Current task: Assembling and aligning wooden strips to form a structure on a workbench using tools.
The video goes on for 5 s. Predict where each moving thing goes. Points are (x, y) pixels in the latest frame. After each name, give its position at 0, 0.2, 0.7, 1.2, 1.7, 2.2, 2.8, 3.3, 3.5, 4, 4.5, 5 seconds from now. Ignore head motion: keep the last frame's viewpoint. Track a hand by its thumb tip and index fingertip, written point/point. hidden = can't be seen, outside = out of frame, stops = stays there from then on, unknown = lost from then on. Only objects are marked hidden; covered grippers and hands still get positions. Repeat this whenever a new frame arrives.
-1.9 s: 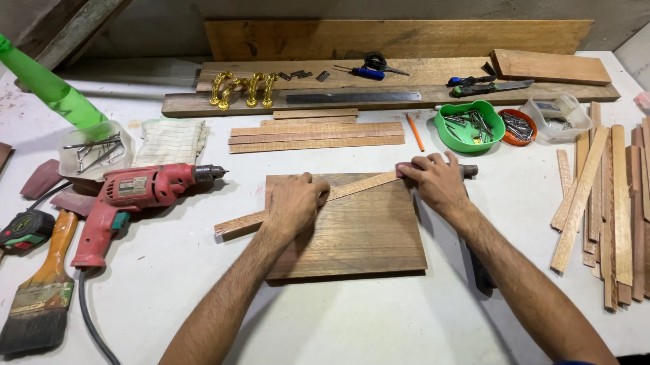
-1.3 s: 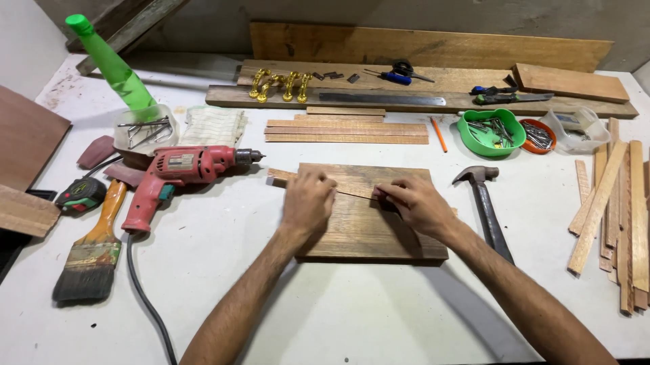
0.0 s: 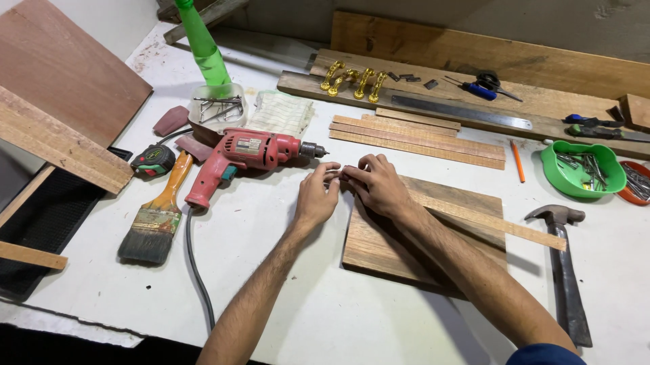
folded maroon sandpaper: (344, 174) (363, 178) (385, 188) (373, 176) (388, 185) (369, 169) (407, 196) (379, 180) (378, 179) (378, 178) (391, 190) (398, 189)
thin light wooden strip: (447, 208) (458, 229) (480, 241) (378, 192) (383, 189) (382, 193) (393, 201) (386, 197) (383, 198) (383, 199) (404, 215) (405, 210)
left hand: (336, 180)/(338, 166) (362, 187)/(357, 168) (380, 197)/(364, 170) (376, 184)/(360, 164) (371, 188)/(366, 183) (370, 188)/(365, 181) (370, 189)/(369, 182) (365, 193)/(370, 182) (376, 198)/(368, 178) (367, 192)/(368, 178) (381, 193)/(382, 186) (378, 202)/(373, 193)
right hand: (348, 186)/(344, 172) (369, 193)/(364, 177) (390, 197)/(388, 186) (379, 188)/(375, 177) (393, 195)/(388, 187) (371, 176)/(368, 168) (409, 211)/(402, 197) (380, 190)/(378, 179) (379, 193)/(374, 178) (391, 193)/(371, 177) (393, 209)/(387, 193) (411, 211)/(395, 194)

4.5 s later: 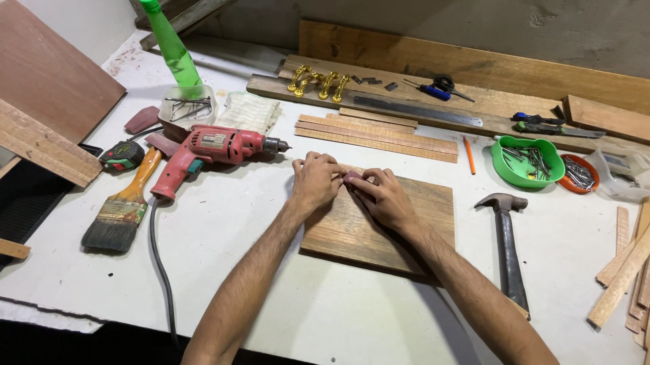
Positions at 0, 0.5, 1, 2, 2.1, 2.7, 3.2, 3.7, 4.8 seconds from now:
folded maroon sandpaper: (352, 177) (361, 178) (350, 179) (359, 189) (372, 195) (376, 203) (352, 191) (417, 191) (409, 159)
thin light wooden strip: (366, 201) (368, 198) (431, 238) (447, 235) (449, 237) (442, 232) (377, 192) (364, 192) (328, 201)
left hand: (343, 180)/(344, 175) (341, 190)/(337, 182) (341, 181)/(340, 175) (348, 189)/(349, 182) (346, 186)/(347, 183) (364, 205)/(370, 198) (320, 199)/(322, 195) (356, 201)/(355, 191) (341, 201)/(347, 192)
right hand: (354, 195)/(349, 180) (374, 198)/(358, 182) (356, 198)/(346, 181) (367, 210)/(359, 195) (381, 216)/(372, 202) (386, 222)/(377, 209) (369, 203)/(354, 196) (432, 205)/(419, 196) (419, 167)/(416, 157)

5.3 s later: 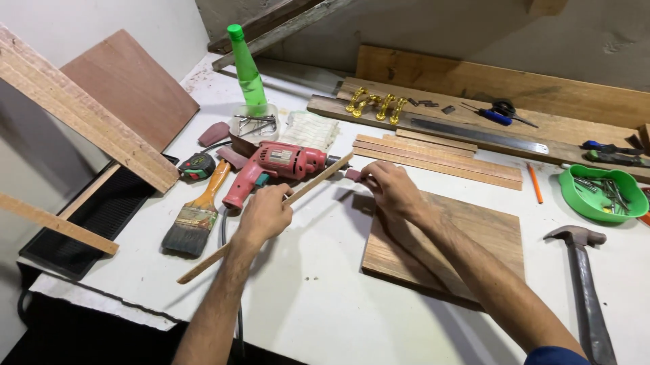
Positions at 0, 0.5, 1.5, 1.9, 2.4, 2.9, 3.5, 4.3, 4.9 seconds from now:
folded maroon sandpaper: (353, 175) (315, 193) (336, 199) stops
thin light wooden strip: (270, 214) (275, 205) (433, 187) (425, 192) (420, 188) (422, 188) (427, 184) (435, 177) (435, 177)
wooden slat frame: (66, 152) (66, 152) (66, 152) (66, 152) (66, 152) (66, 152) (66, 152) (66, 152) outside
left hand: (284, 206)/(291, 197) (271, 207)/(272, 193) (436, 189)/(444, 179) (433, 184)/(435, 181) (431, 181)/(432, 181) (428, 180)/(431, 181) (421, 184)/(423, 179) (180, 197)/(176, 187) (99, 199)/(84, 172)
right hand: (364, 182)/(363, 178) (324, 202)/(322, 192) (482, 202)/(480, 192) (479, 198)/(480, 194) (481, 195)/(483, 193) (483, 196)/(485, 194) (473, 196)/(471, 189) (229, 199)/(211, 178) (129, 187)/(98, 129)

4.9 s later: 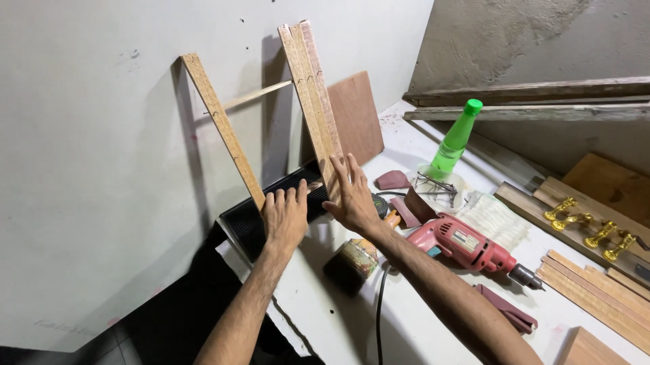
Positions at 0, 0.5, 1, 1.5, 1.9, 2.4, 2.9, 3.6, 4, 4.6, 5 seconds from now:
wooden slat frame: (274, 137) (272, 133) (304, 129) (493, 241) outside outside outside outside outside outside outside
left hand: (297, 205)/(299, 180) (298, 198)/(301, 180) (337, 203)/(340, 182) (541, 324)/(546, 307) outside outside outside outside outside outside outside
right hand: (325, 206)/(335, 156) (325, 193)/(332, 147) (370, 199)/(386, 147) (588, 329)/(612, 275) outside outside outside outside outside outside outside

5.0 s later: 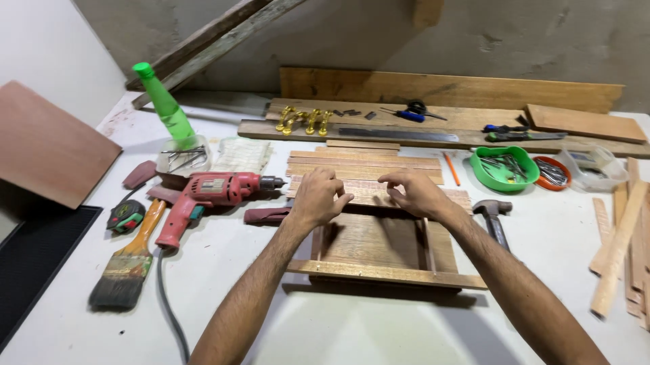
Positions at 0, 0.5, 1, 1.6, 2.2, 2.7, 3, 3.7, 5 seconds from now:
thin wooden strip: (364, 168) (364, 168) (364, 168) (364, 168) (364, 168) (350, 168) (355, 165) (379, 211) (376, 165)
left hand: (351, 198)/(340, 198) (310, 172)/(314, 169) (329, 157)/(330, 152) (332, 163)/(331, 161) (337, 165)/(337, 163) (317, 168)/(318, 161) (319, 162)/(319, 158) (349, 221)/(353, 208) (350, 162)/(351, 163)
right hand: (391, 193)/(381, 181) (356, 165)/(350, 162) (362, 156)/(362, 155) (360, 177)/(360, 168) (362, 173)/(358, 168) (361, 171)/(361, 172) (363, 168)/(366, 164) (383, 225)/(383, 211) (407, 173)/(403, 172)

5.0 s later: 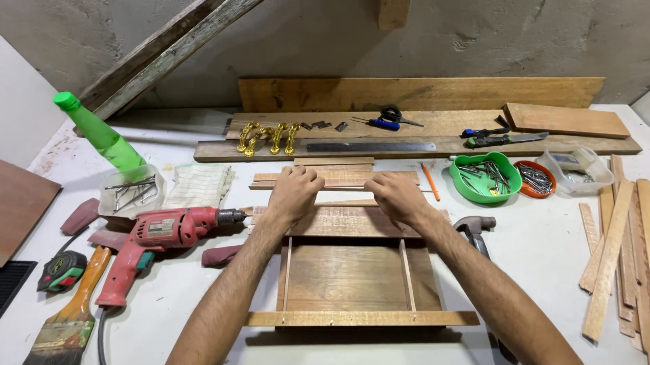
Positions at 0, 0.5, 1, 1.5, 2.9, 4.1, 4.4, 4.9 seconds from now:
thin wooden strip: (343, 185) (333, 180) (334, 180) (346, 216) (355, 233) (355, 237) (356, 238) (364, 238)
thin wooden strip: (343, 180) (343, 180) (334, 175) (346, 208) (355, 225) (355, 228) (356, 228) (380, 227)
left hand: (315, 184)/(316, 184) (312, 186)/(312, 185) (311, 179)/(311, 180) (320, 220)/(318, 215) (339, 239)/(338, 232) (338, 243)/(339, 234) (341, 228)/(344, 221) (374, 238)/(374, 227)
right hand: (377, 191)/(373, 189) (357, 184)/(357, 180) (359, 182)/(361, 176) (375, 216)/(373, 208) (400, 244)/(402, 235) (402, 245)/(405, 233) (441, 229)/(438, 216) (448, 235)/(446, 227)

